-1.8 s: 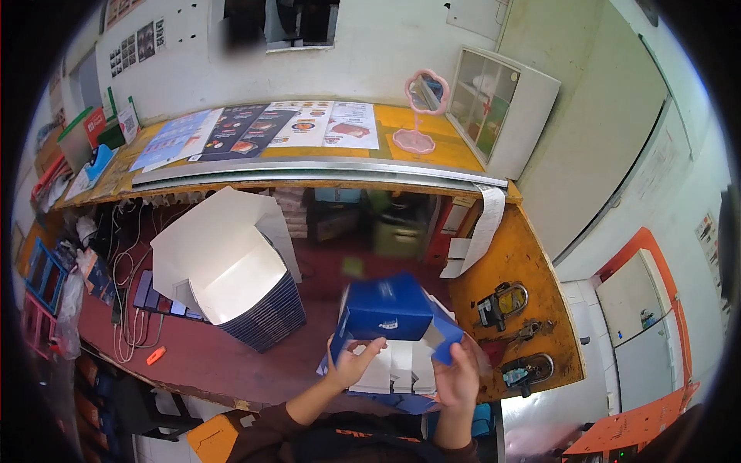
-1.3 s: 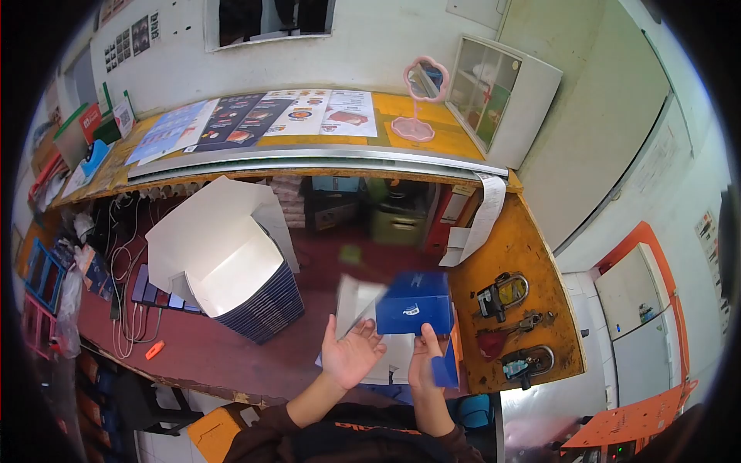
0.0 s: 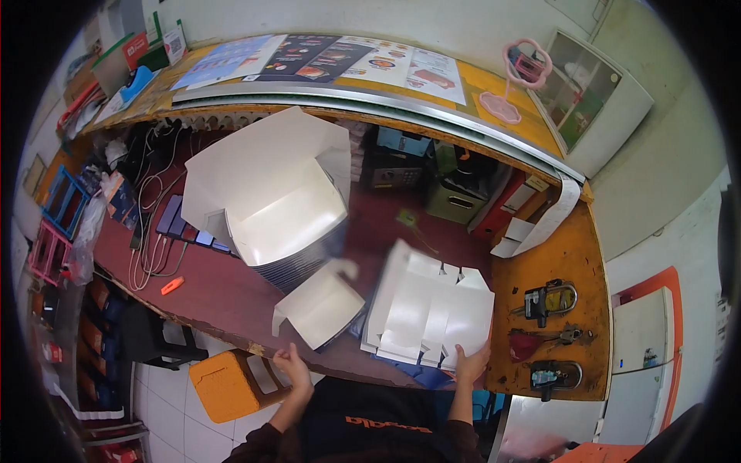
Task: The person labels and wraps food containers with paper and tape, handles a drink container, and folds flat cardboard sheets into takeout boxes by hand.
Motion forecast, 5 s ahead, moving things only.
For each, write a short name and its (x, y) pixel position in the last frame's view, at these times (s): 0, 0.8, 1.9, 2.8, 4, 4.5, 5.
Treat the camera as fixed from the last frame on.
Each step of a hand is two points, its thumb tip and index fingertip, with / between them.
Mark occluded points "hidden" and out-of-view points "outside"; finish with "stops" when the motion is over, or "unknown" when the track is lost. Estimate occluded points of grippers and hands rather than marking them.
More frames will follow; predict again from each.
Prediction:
blue and orange cardboard takeout box: (321, 307) (310, 322) (319, 330) stops
blue and orange cardboard takeout box: (428, 310) (438, 313) (468, 307) (487, 319) (466, 317) (512, 328) (468, 329)
left hand: (292, 345)/(284, 350) (351, 336)/(350, 316) (407, 356)/(413, 343) (436, 340)/(439, 327) (389, 294)/(414, 298) (414, 312)/(428, 304) (360, 280)/(403, 289)
right hand: (459, 350)/(491, 342) (472, 347)/(492, 344) (475, 358)/(498, 349) (500, 362)/(494, 354) (469, 365)/(483, 347) (414, 360)/(430, 347) (501, 348)/(492, 334)

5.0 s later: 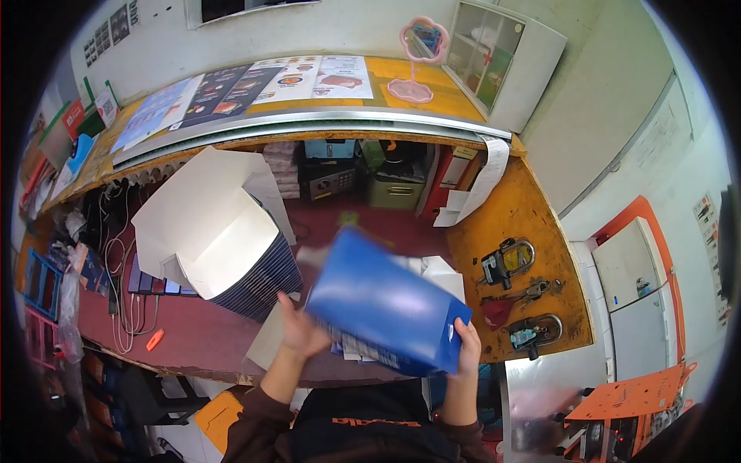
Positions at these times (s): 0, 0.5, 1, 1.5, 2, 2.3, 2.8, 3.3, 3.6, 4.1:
blue and orange cardboard takeout box: (382, 307) (411, 322) (398, 314) (390, 324) (406, 303) (382, 302) (281, 339) (266, 341) (268, 336) (260, 362)
left hand: (297, 287)/(341, 286) (399, 339)/(388, 310) (393, 336)/(386, 320) (373, 329)/(375, 329) (328, 363)/(321, 360) (282, 386)/(281, 379) (289, 382)/(287, 376) (288, 389)/(289, 385) (288, 387)/(290, 380) (291, 392)/(291, 384)
right hand: (458, 320)/(446, 308) (420, 336)/(426, 323) (420, 327)/(428, 318) (402, 328)/(421, 309) (380, 325)/(389, 316) (365, 333)/(375, 326) (301, 392)/(302, 384) (283, 393)/(285, 386) (291, 378)/(295, 373) (286, 376)/(296, 375)

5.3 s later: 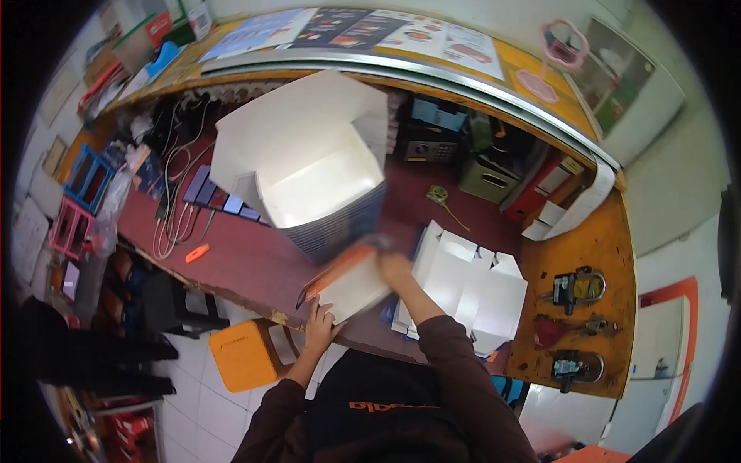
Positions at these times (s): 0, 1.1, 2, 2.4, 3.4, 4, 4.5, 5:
blue and orange cardboard takeout box: (465, 287) (467, 287) (461, 286) (503, 313) (468, 307) (461, 279) (465, 299) (436, 298)
left hand: (343, 322)/(331, 319) (453, 307)/(453, 304) (471, 311)/(475, 283) (475, 328)/(481, 303) (473, 354)/(480, 319) (471, 327)/(473, 313) (455, 316)/(448, 325) (406, 319)/(401, 300)
right hand: (376, 259)/(383, 262) (428, 342)/(430, 334) (513, 354)/(518, 340) (468, 357)/(491, 342) (498, 343)/(502, 328) (508, 326)/(505, 316) (482, 326)/(502, 309) (402, 345)/(410, 328)

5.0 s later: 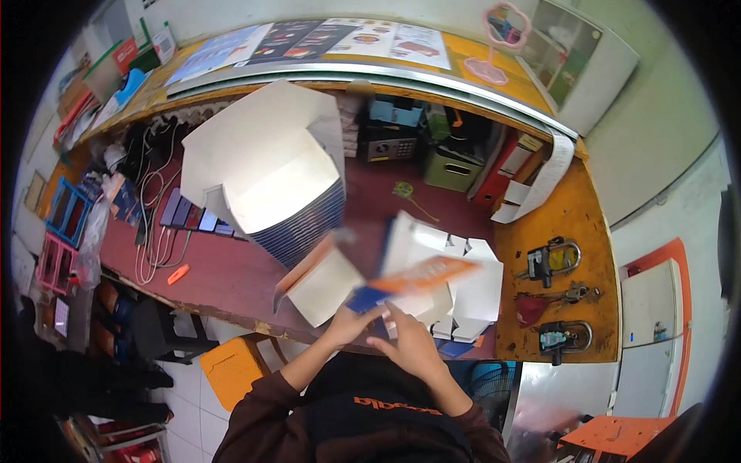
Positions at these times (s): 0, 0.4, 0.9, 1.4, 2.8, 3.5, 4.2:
blue and orange cardboard takeout box: (411, 289) (325, 283) (322, 279) (319, 274) (325, 273) (311, 269) (328, 268)
left hand: (380, 309)/(374, 292) (301, 335)/(298, 329) (306, 334)/(306, 330) (307, 332)/(310, 325) (316, 337)/(317, 333) (324, 326)/(310, 305) (331, 314)/(322, 307)
right hand: (377, 333)/(383, 317) (327, 339)/(326, 336) (315, 332)/(316, 329) (317, 327)/(321, 323) (315, 316)/(317, 314) (346, 244)/(355, 232) (409, 274)/(405, 272)

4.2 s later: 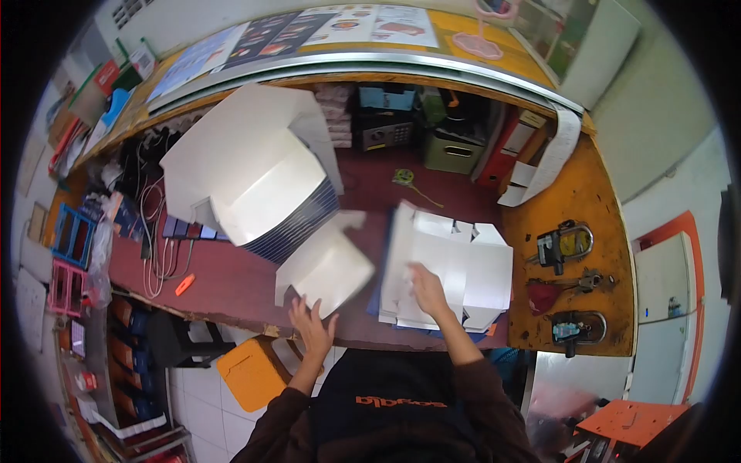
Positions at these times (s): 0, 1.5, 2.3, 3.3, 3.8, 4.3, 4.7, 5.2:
blue and orange cardboard takeout box: (449, 270) (438, 279) (437, 249) (445, 311) (455, 271) (446, 244) (427, 260) (428, 274)
left hand: (336, 314)/(325, 308) (448, 320)/(451, 296) (360, 257)/(412, 260) (385, 281)/(397, 267) (385, 292)/(390, 336) (417, 298)/(419, 286) (435, 313)/(437, 299) (413, 297)/(413, 306)
right hand: (412, 270)/(408, 267) (493, 335)/(499, 338) (474, 335)/(490, 316) (528, 327)/(504, 305) (480, 319)/(486, 299) (514, 309)/(506, 294) (467, 306)/(468, 303) (437, 309)/(453, 289)

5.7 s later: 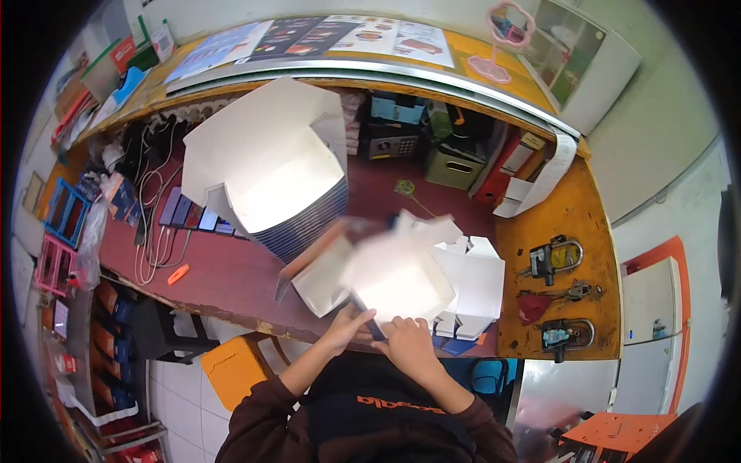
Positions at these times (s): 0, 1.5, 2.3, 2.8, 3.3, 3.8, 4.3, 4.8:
blue and orange cardboard takeout box: (397, 275) (329, 269) (335, 267) (328, 268) (336, 267) stops
blue and orange cardboard takeout box: (472, 284) (472, 284) (472, 284) (472, 284) (472, 284) (447, 275) (461, 226) (471, 255)
left hand: (373, 310)/(374, 306) (313, 328)/(317, 323) (304, 315)/(307, 304) (330, 315)/(313, 299) (343, 320)/(332, 313) (428, 312)/(430, 304) (420, 266)/(422, 258) (459, 330)/(461, 307)
right hand: (376, 340)/(387, 320) (325, 321)/(332, 317) (315, 304)/(318, 305) (352, 246)/(361, 242) (378, 242)/(381, 235) (419, 340)/(416, 339) (436, 326)/(420, 316) (493, 338)/(499, 337)

